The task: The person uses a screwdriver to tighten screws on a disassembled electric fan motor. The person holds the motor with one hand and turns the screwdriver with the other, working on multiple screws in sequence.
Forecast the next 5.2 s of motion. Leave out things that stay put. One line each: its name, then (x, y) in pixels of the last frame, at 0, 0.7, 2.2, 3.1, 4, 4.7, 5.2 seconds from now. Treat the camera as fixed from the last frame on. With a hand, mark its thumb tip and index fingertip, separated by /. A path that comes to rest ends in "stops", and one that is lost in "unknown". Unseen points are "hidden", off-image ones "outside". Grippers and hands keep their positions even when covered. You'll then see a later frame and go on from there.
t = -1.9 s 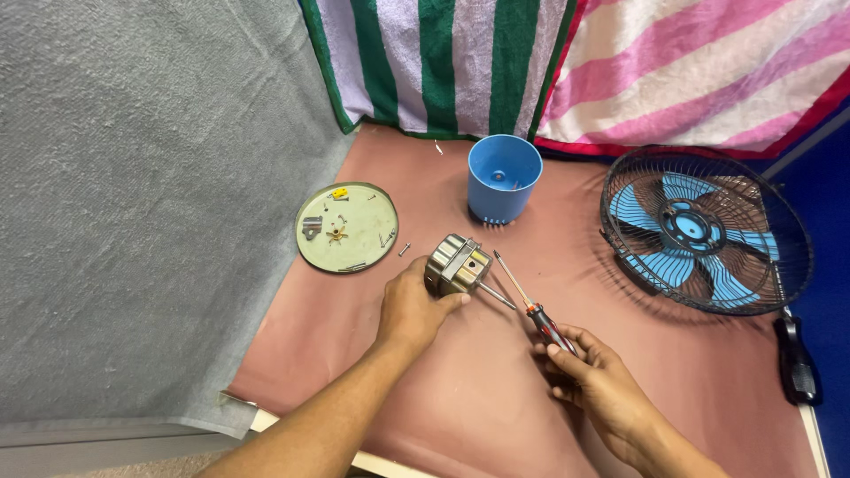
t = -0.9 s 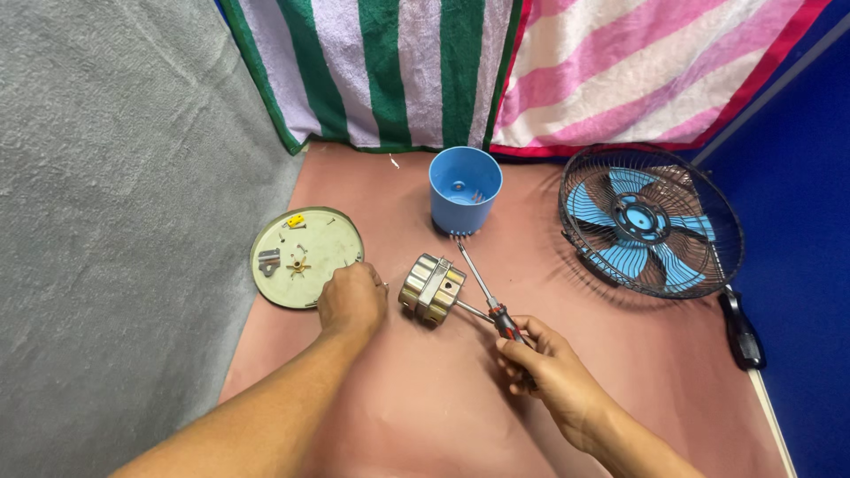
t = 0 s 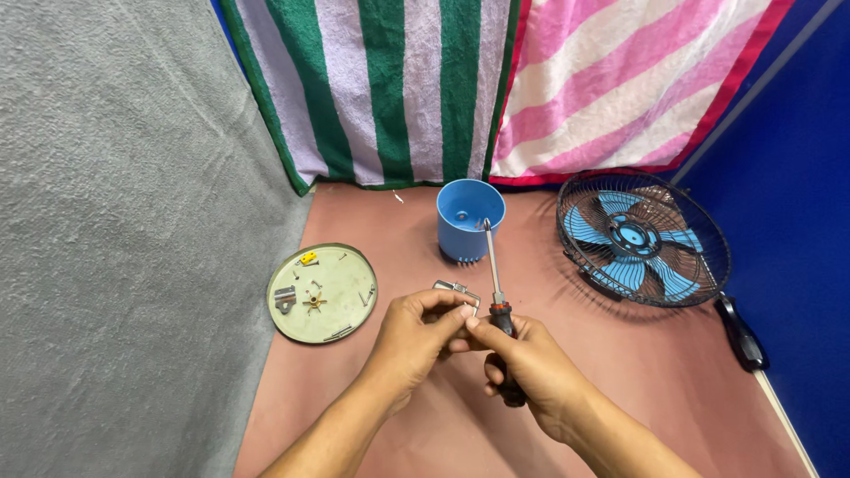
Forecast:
metal fan motor with shaft: (453, 295) (453, 295) (453, 295) (453, 295) (453, 295) (447, 315) (446, 314)
screwdriver with red and black handle: (499, 309) (520, 304) (510, 317) (507, 335) (513, 320) (469, 314) (465, 311)
small silver screw: (474, 309) (479, 325) hidden (465, 357) (478, 334) hidden hidden
left hand: (468, 309)/(475, 308) (475, 329)/(476, 331) (467, 337)/(468, 341) (462, 350)/(462, 356) (434, 338)/(442, 335) (432, 335)/(435, 334) (433, 335)/(434, 334)
right hand: (471, 319)/(460, 349) (476, 330)/(483, 337) (473, 343)/(479, 355) (473, 363)/(483, 364) (481, 346)/(485, 348) (468, 340)/(473, 328) (461, 335)/(464, 327)

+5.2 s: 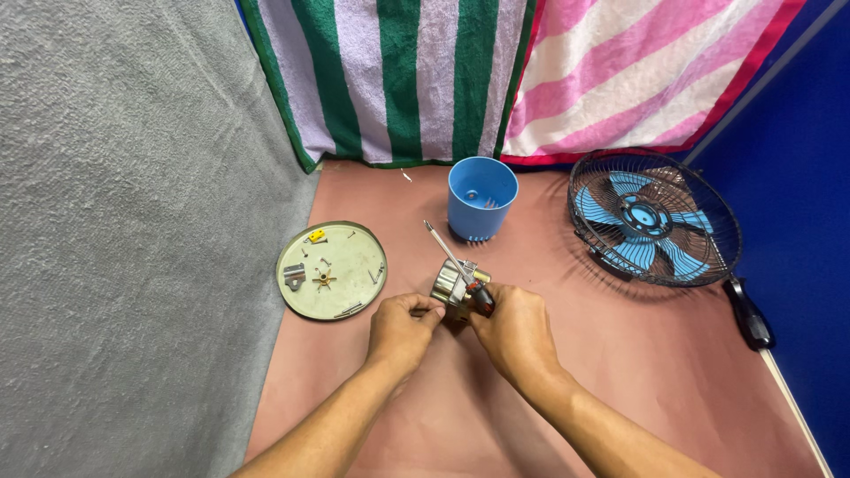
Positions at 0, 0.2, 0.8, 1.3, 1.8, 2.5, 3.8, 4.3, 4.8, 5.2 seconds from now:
metal fan motor with shaft: (458, 287) (457, 286) (453, 287) (456, 287) (457, 287) (458, 287) (454, 283) (459, 282) (454, 265) (455, 264)
screwdriver with red and black handle: (474, 285) (477, 289) (478, 295) (486, 291) (484, 294) (487, 292) (512, 339) (517, 342) (513, 328) (509, 325)
left hand: (441, 310)/(441, 309) (439, 309)/(441, 308) (433, 307)/(434, 305) (431, 300)/(431, 302) (435, 296)/(435, 302) (440, 299)/(439, 299) (442, 309)/(428, 295) (459, 324)/(433, 295) (460, 297)/(429, 279) (460, 296)/(429, 279)
right hand: (470, 309)/(473, 301) (475, 315)/(470, 308) (477, 324)/(465, 305) (476, 323)/(471, 302) (475, 325)/(467, 303) (479, 324)/(473, 302) (522, 365)/(522, 347) (527, 368)/(523, 346) (529, 352)/(521, 330) (520, 349)/(513, 328)

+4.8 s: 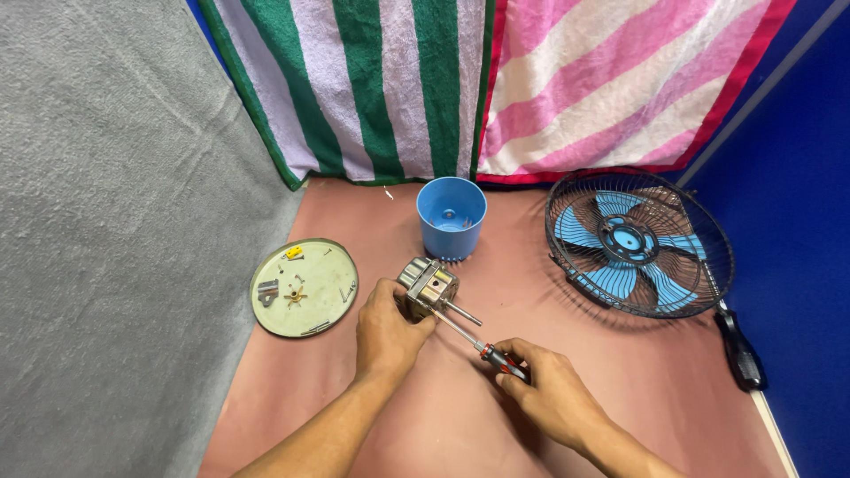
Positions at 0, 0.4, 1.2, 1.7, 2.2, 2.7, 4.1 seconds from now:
right hand: (500, 378)/(495, 355) (492, 374)/(488, 352) (494, 370)/(491, 363) (497, 369)/(491, 369) (496, 361)/(490, 377) (501, 360)/(500, 380) (495, 371)/(516, 369)

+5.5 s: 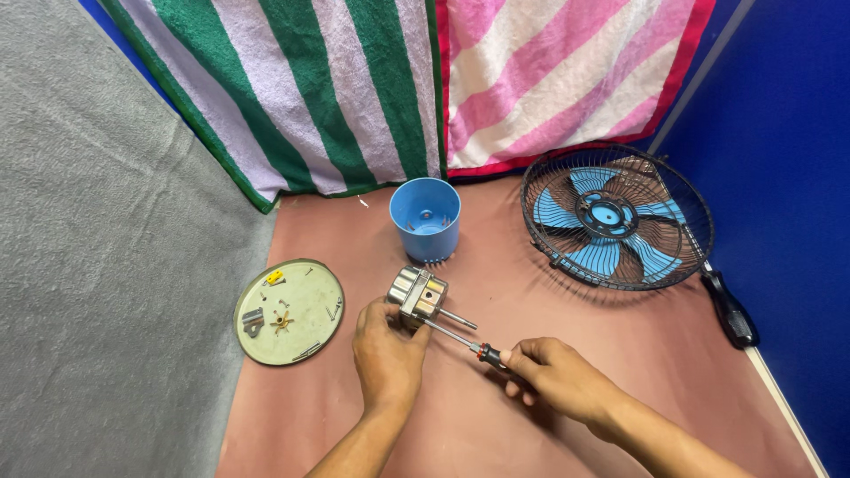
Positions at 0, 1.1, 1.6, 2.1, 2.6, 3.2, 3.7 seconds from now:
right hand: (496, 355)/(503, 373) (501, 375)/(508, 385) (501, 374)/(507, 383) (499, 375)/(507, 383) (499, 372)/(508, 382) (505, 368)/(509, 378) (511, 355)/(514, 379)

